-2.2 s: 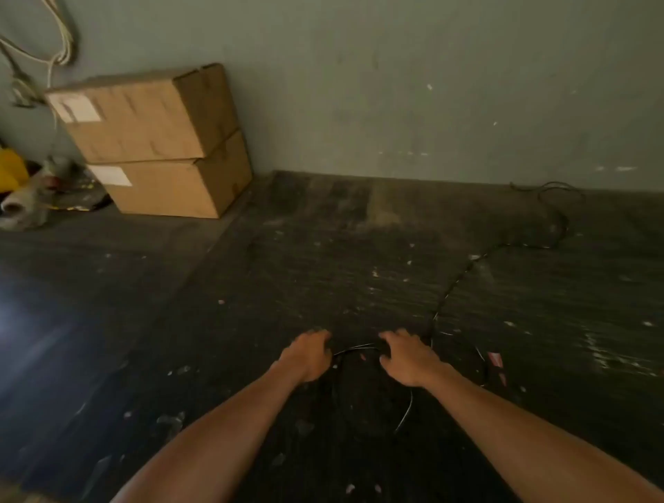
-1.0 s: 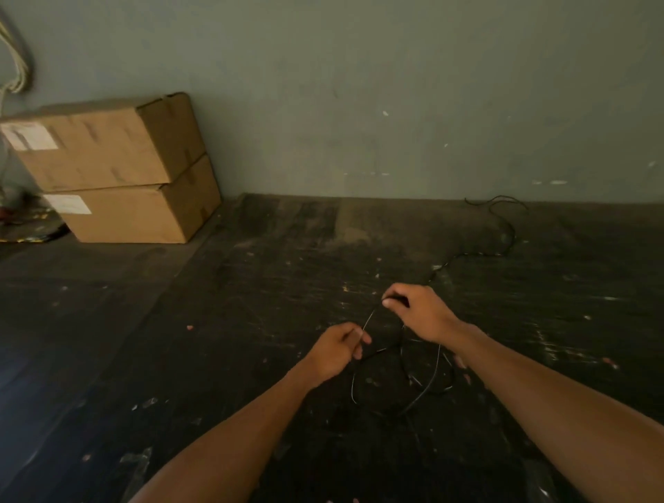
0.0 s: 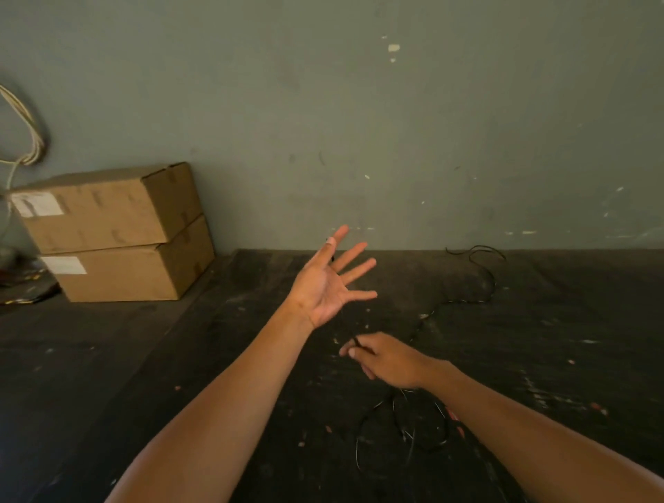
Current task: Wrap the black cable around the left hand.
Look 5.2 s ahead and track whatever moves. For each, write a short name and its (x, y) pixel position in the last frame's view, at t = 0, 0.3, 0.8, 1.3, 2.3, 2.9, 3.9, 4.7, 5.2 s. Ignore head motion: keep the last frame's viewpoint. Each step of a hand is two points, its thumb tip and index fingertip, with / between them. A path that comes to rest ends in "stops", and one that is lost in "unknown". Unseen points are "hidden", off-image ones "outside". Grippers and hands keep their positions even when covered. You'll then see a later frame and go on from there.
black cable: (399, 399) (400, 369) (413, 323) (404, 350) (353, 303) (366, 304) (344, 285) (361, 309) (357, 272)
left hand: (339, 242)/(354, 230) (349, 277)/(365, 270) (368, 316)/(391, 315) (372, 280)/(402, 275) (357, 280)/(380, 277) (378, 284)/(407, 281) (349, 259)/(374, 251) (374, 285)/(404, 280) (363, 241)/(394, 228)
right hand: (349, 348)/(341, 355) (362, 329)/(359, 338) (382, 247)/(379, 249) (394, 293)/(389, 302) (365, 273)/(374, 282) (385, 261)/(383, 268) (345, 331)/(357, 349) (394, 257)/(391, 263) (361, 336)/(352, 343)

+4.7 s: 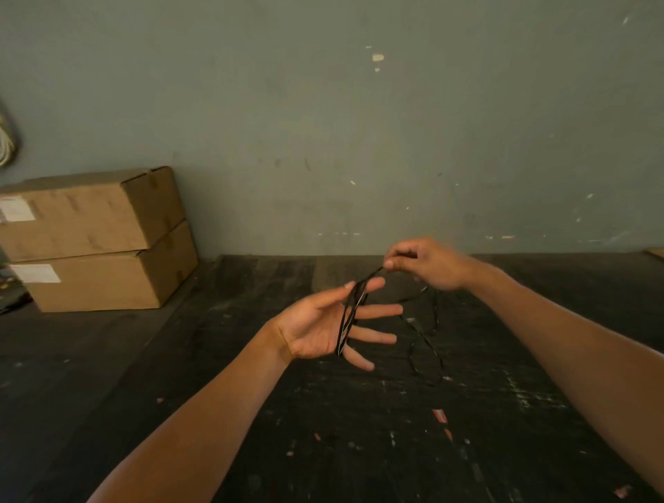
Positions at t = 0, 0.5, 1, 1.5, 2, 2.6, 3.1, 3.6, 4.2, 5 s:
black cable: (351, 314) (346, 278) (332, 287) (350, 320) (356, 315) (346, 281) (333, 297) (347, 325) (346, 293) (341, 292)
left hand: (363, 291)/(392, 285) (352, 247)/(383, 235) (334, 256)/(358, 246) (357, 296)/(380, 292) (367, 293)/(396, 287) (353, 254)/(384, 245) (337, 269)/(363, 262) (358, 299)/(380, 296) (356, 265)/(389, 259) (343, 262)/(369, 255)
right hand: (382, 263)/(379, 268) (351, 341)/(342, 349) (332, 355)/(333, 364) (367, 247)/(367, 249) (375, 262)/(373, 277) (340, 359)/(332, 375) (337, 337)/(353, 362) (368, 266)/(376, 266) (383, 295)/(380, 310) (331, 360)/(337, 384)

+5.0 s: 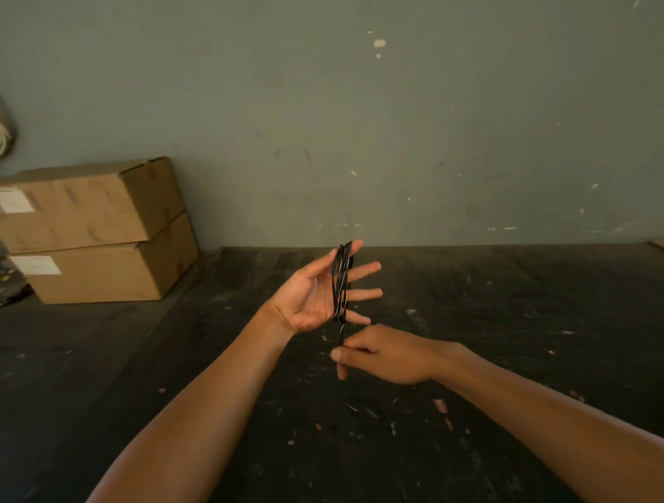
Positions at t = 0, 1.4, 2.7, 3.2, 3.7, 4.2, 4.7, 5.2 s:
black cable: (341, 283) (345, 285) (338, 317) (341, 311) (332, 282) (330, 303) (339, 329) (347, 312)
left hand: (344, 253)/(370, 246) (354, 258)/(387, 253) (346, 294)/(369, 292) (349, 287)/(381, 283) (335, 253)/(369, 246) (330, 274)/(355, 268) (346, 305)/(370, 304) (353, 285)/(387, 279)
right hand: (332, 351)/(337, 375) (361, 324)/(359, 340) (354, 251)/(364, 271) (366, 255)/(374, 272) (331, 359)/(331, 383) (317, 369)/(325, 391) (353, 283)/(359, 285) (376, 305)/(368, 307)

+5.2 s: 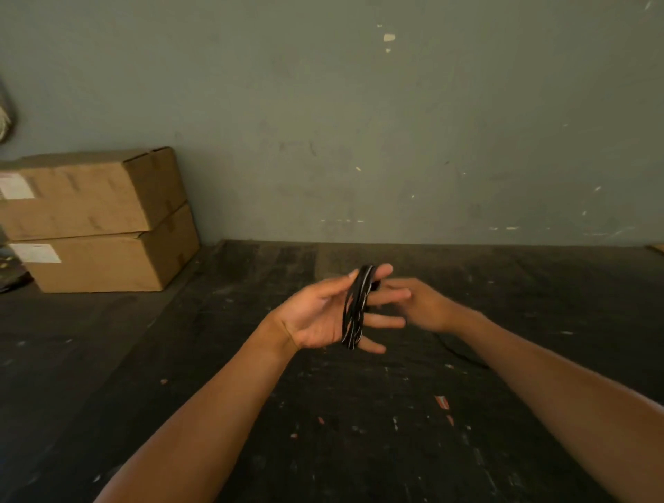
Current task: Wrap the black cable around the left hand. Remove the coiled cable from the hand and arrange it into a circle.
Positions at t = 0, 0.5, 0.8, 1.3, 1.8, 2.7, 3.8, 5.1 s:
black cable: (357, 307) (348, 280) (341, 291) (346, 317) (351, 332) (350, 284) (397, 373) outside
left hand: (368, 279)/(400, 274) (353, 252)/(382, 245) (342, 263)/(365, 256) (350, 295)/(370, 296) (364, 308)/(389, 307) (340, 261)/(368, 246) (379, 345)/(380, 350) (422, 456)/(427, 476)
right hand: (385, 301)/(376, 303) (342, 359)/(340, 383) (329, 368)/(330, 394) (365, 292)/(373, 301) (385, 258)/(376, 261) (375, 287)/(368, 282) (397, 351)/(399, 340) outside

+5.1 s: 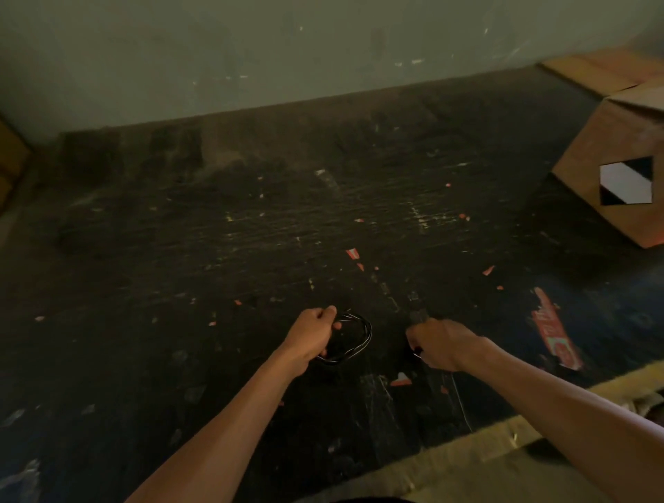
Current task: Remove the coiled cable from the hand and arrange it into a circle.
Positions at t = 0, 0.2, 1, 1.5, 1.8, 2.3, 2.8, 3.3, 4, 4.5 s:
black cable: (344, 337) (345, 343) (325, 323) (317, 320) (311, 308) (315, 299) (318, 300) (311, 312) (311, 319) (321, 326)
black binder clip: (417, 347) (371, 312) (313, 307) (299, 307) (298, 295) (300, 288) (302, 281) (293, 291) (292, 301) (302, 307)
left hand: (332, 305)/(339, 318) (336, 308)/(343, 323) (310, 286)/(328, 299) (297, 285)/(314, 298) (289, 276)/(304, 290) (291, 273)/(297, 273) (303, 281)/(304, 280) (295, 287)/(301, 290) (299, 295)/(304, 298) (312, 299)/(316, 306)
right hand: (420, 354)/(411, 347) (384, 318)/(369, 310) (326, 307)/(317, 296) (323, 297)/(313, 294) (317, 292)/(318, 289) (313, 302)/(307, 305) (318, 296)/(309, 298) (316, 309)/(301, 304) (313, 303)/(306, 289) (319, 294)/(311, 284)

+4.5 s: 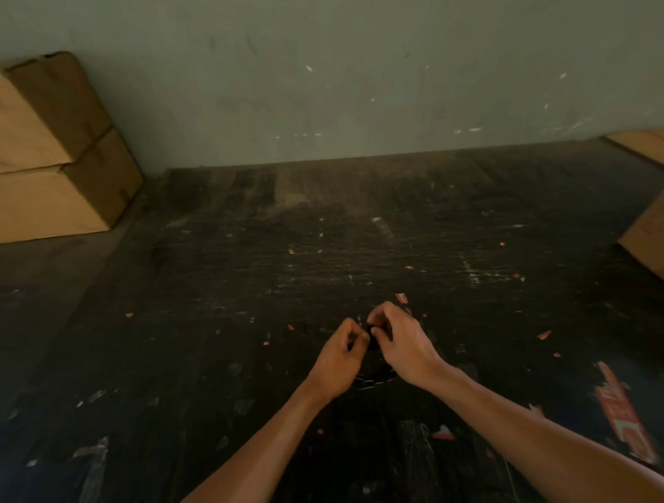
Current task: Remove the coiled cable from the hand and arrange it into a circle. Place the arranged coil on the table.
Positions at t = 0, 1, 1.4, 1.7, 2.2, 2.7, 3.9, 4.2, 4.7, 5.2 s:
black cable: (370, 359) (390, 334) (401, 355) (415, 374) (407, 378) (398, 364) (381, 350) (378, 347) (385, 358) (378, 361)
black binder clip: (368, 331) (419, 346) (420, 384) (426, 407) (410, 408) hidden hidden hidden hidden hidden
black binder clip: hidden (499, 423) (499, 423) (497, 420) (420, 349) (408, 343) (386, 336) (385, 336) (378, 326) (376, 334)
left hand: (365, 332)/(367, 339) (373, 323)/(370, 317) (386, 330)/(386, 326) (408, 353)/(406, 344) (408, 342)/(421, 352) (393, 333)/(404, 347) (373, 328)/(386, 340) (373, 335)/(366, 319) (381, 339)/(387, 327) (375, 346)/(375, 335)
right hand: (372, 328)/(366, 317) (431, 336)/(426, 326) (493, 393)/(497, 383) (493, 426)/(489, 411) (423, 344)/(418, 344) (409, 335)/(398, 326) (394, 357)/(386, 356) (394, 369)/(394, 374) (387, 348)/(382, 348) (390, 347)/(387, 336)

